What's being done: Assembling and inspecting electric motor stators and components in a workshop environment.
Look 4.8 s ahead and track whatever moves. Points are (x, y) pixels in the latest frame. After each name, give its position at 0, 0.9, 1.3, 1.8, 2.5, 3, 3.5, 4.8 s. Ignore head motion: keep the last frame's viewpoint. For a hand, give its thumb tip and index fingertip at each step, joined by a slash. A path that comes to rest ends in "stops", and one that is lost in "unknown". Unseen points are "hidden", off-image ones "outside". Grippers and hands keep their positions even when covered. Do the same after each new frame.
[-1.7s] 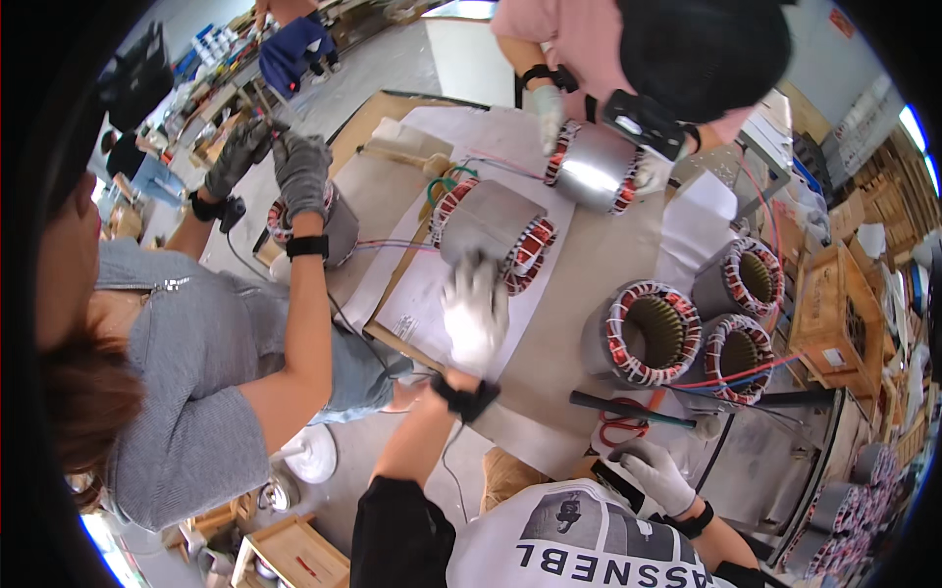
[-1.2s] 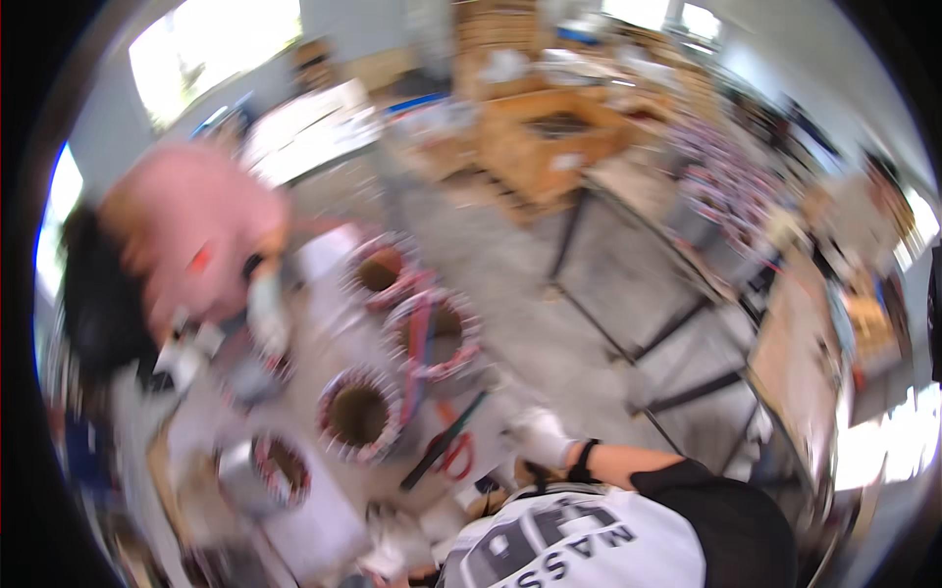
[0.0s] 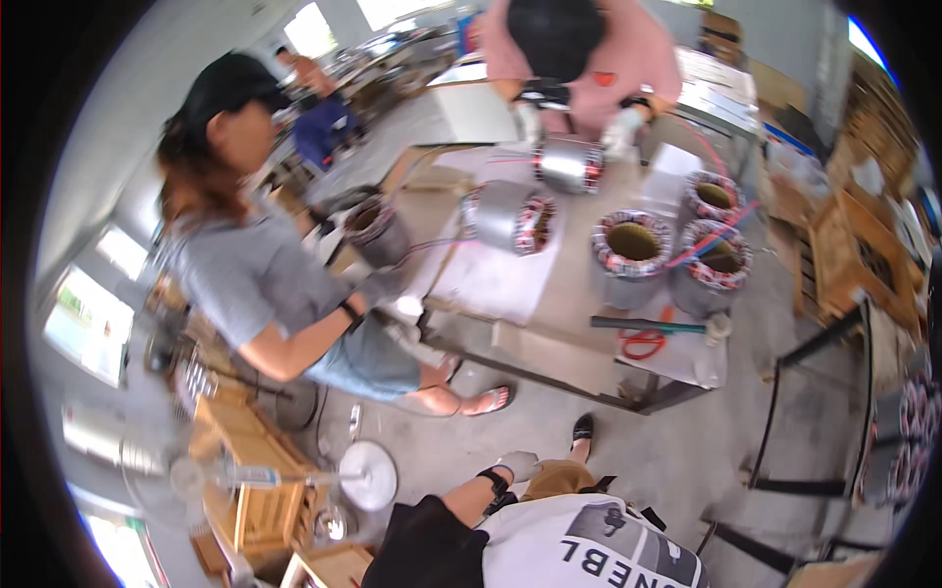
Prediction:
wound motor stator with red and blue leads: (377, 232) (377, 232) (377, 232) (363, 239) (386, 269) (375, 269) (435, 310) (845, 374)
left hand: (534, 465)/(530, 461) (400, 288)/(403, 279) (373, 203)/(377, 200) (344, 216)/(351, 213) (353, 250)/(364, 255) (344, 259)/(353, 253) (400, 267)/(416, 268) (847, 328)/(851, 338)
right hand: (652, 539)/(655, 539) (537, 419)/(539, 418) (457, 354)/(459, 350) (349, 214)/(349, 206) (409, 248)/(410, 245) (405, 239)/(396, 243) (493, 300)/(479, 300) (852, 392)/(851, 388)

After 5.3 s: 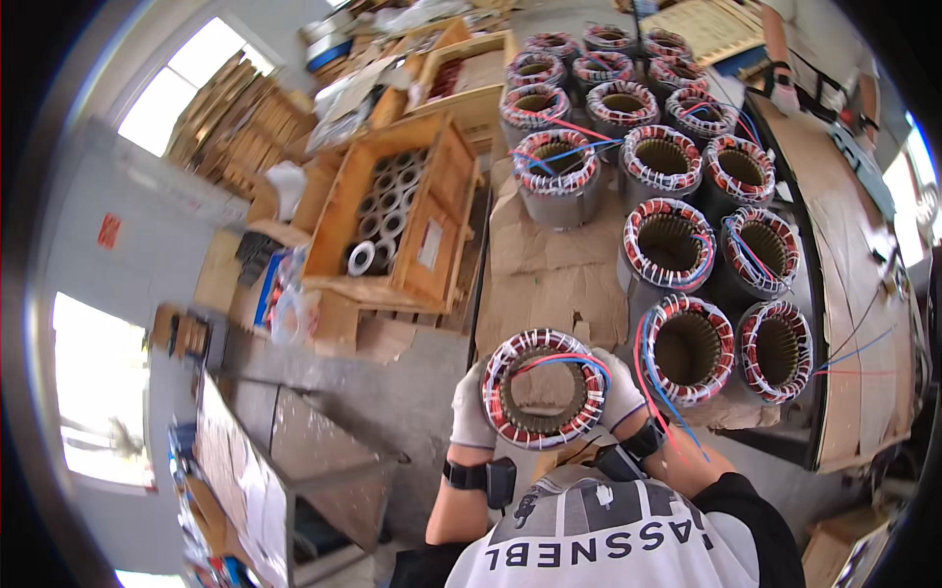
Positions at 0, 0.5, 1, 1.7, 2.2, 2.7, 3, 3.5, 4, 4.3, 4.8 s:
wound motor stator with red and blue leads: (545, 388) (539, 256) stops
left hand: (481, 365)/(498, 356) (501, 222)/(521, 228) (489, 318)/(491, 328) (742, 507)/(739, 507) (782, 537)/(778, 534) (739, 566)/(737, 562) outside outside outside outside outside
right hand: (590, 352)/(572, 355) (594, 270)/(579, 264) (610, 423)/(601, 427) outside/(727, 580) outside outside/(614, 587) (576, 564)/(581, 558) (599, 538)/(605, 531) (623, 520)/(630, 517) (582, 489)/(584, 487) (524, 515)/(529, 513)

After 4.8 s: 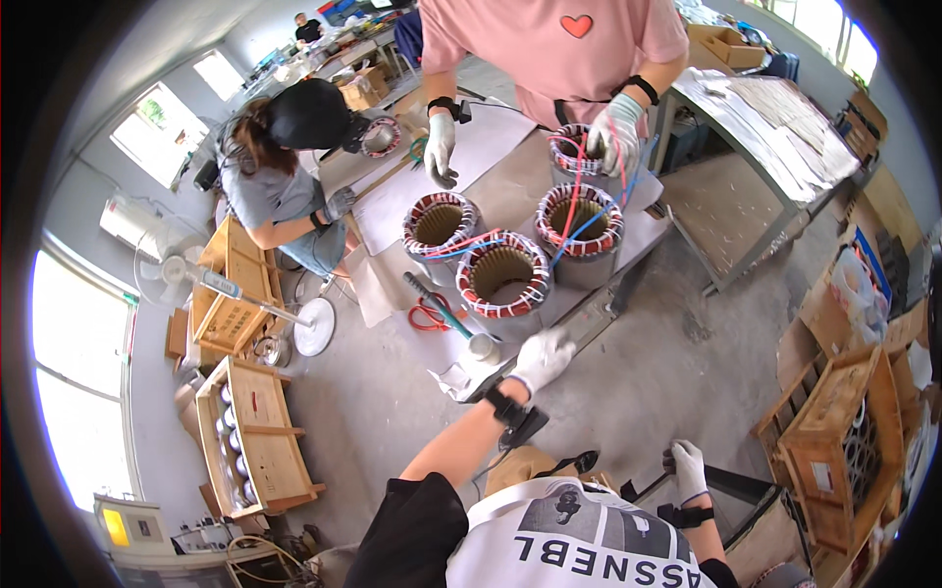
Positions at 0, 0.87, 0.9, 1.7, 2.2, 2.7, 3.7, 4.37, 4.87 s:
left hand: (571, 344)/(568, 340) (417, 454)/(418, 459) (415, 460)/(414, 465) (445, 422)/(449, 428) (414, 464)/(418, 466) (425, 488)/(430, 489) (402, 485)/(408, 486) (368, 533)/(377, 533) (368, 510)/(368, 510)
right hand: (677, 445)/(670, 445) (545, 434)/(552, 435) (540, 431)/(549, 432) (597, 523)/(590, 527) (610, 456)/(609, 460) (608, 430)/(606, 430) (525, 414)/(530, 410) (369, 408)/(371, 405) (336, 368)/(344, 366)

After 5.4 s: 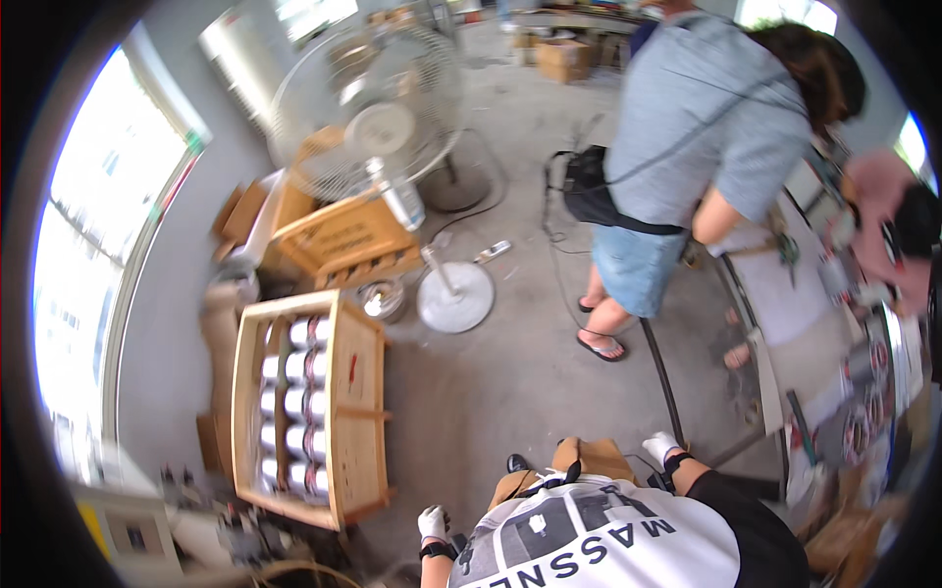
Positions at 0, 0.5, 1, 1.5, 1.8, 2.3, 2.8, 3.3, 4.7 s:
left hand: (442, 507)/(443, 505) (456, 440)/(458, 442) (485, 435)/(483, 433) (464, 397)/(465, 399) (427, 354)/(430, 359) (479, 279)/(479, 283) (463, 275)/(463, 281) (493, 284)/(494, 287) (708, 384)/(712, 380)
right hand: (644, 443)/(649, 442) (632, 487)/(628, 492) (647, 493)/(644, 500) (638, 443)/(633, 446) (597, 415)/(594, 417) (590, 364)/(589, 369) (580, 354)/(579, 358) (568, 407)/(566, 412) (723, 487)/(718, 481)

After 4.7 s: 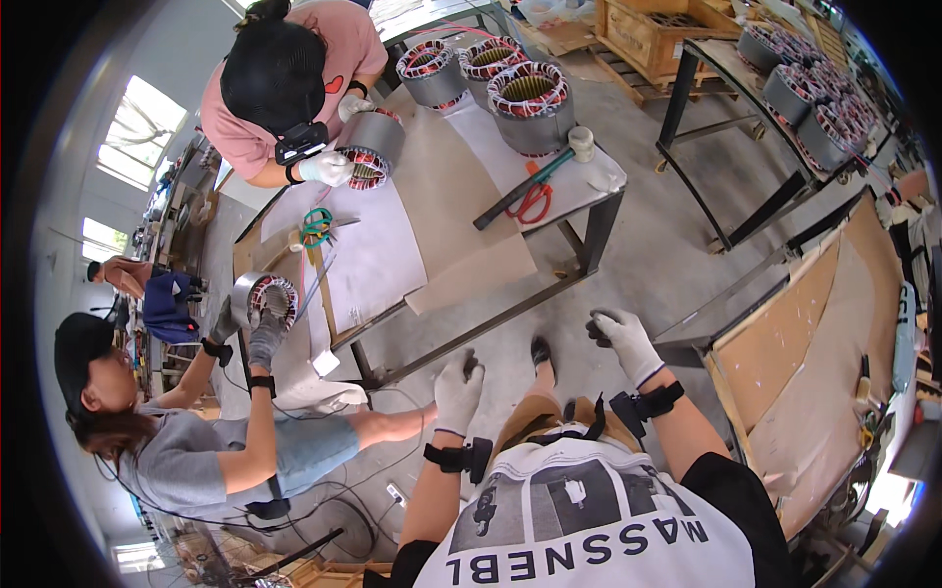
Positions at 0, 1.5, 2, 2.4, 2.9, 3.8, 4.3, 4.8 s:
left hand: (476, 367)/(471, 355) (407, 512)/(412, 512) (311, 505)/(317, 507) (325, 530)/(329, 530) (228, 463)/(231, 461) (196, 355)/(198, 358) (209, 275)/(211, 276) (226, 262)/(227, 264)
right hand: (599, 319)/(590, 317) (360, 486)/(364, 486) (263, 502)/(267, 500) (197, 501)/(199, 500) (172, 426)/(175, 424) (184, 320)/(189, 319) (200, 302)/(206, 304) (246, 322)/(250, 327)

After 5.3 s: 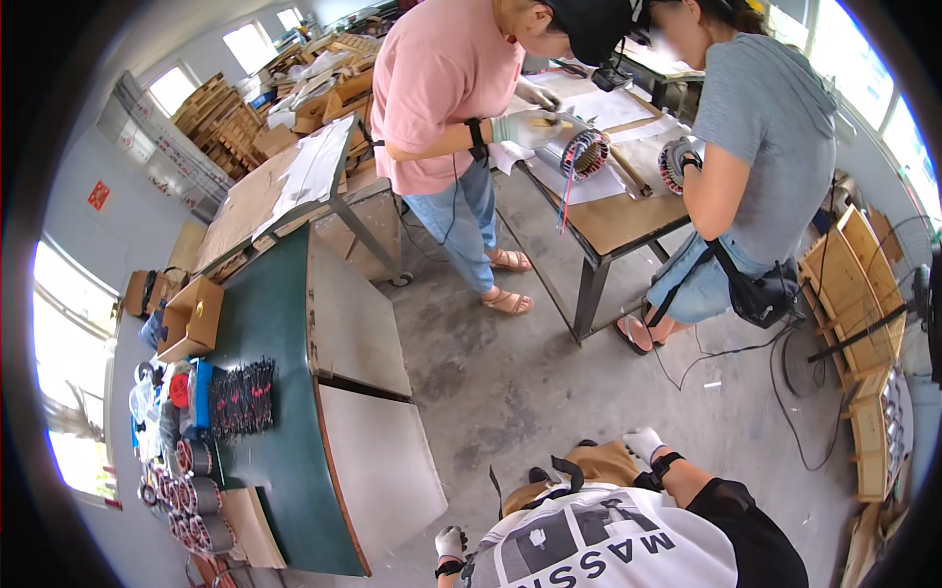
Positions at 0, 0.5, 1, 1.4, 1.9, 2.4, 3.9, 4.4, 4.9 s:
left hand: (457, 528)/(459, 526) (467, 517)/(471, 517) (471, 504)/(475, 501) (467, 488)/(468, 488) (472, 459)/(476, 459) (640, 451)/(634, 451) (727, 410)/(720, 418) (729, 422)/(720, 428) (728, 428)/(718, 433)
right hand: (625, 438)/(626, 442) (642, 431)/(643, 438) (649, 426)/(650, 430) (656, 437)/(658, 441) (683, 487)/(680, 490) (743, 500)/(736, 506) (819, 417)/(814, 423) (820, 424)/(817, 429) (818, 435)/(815, 441)

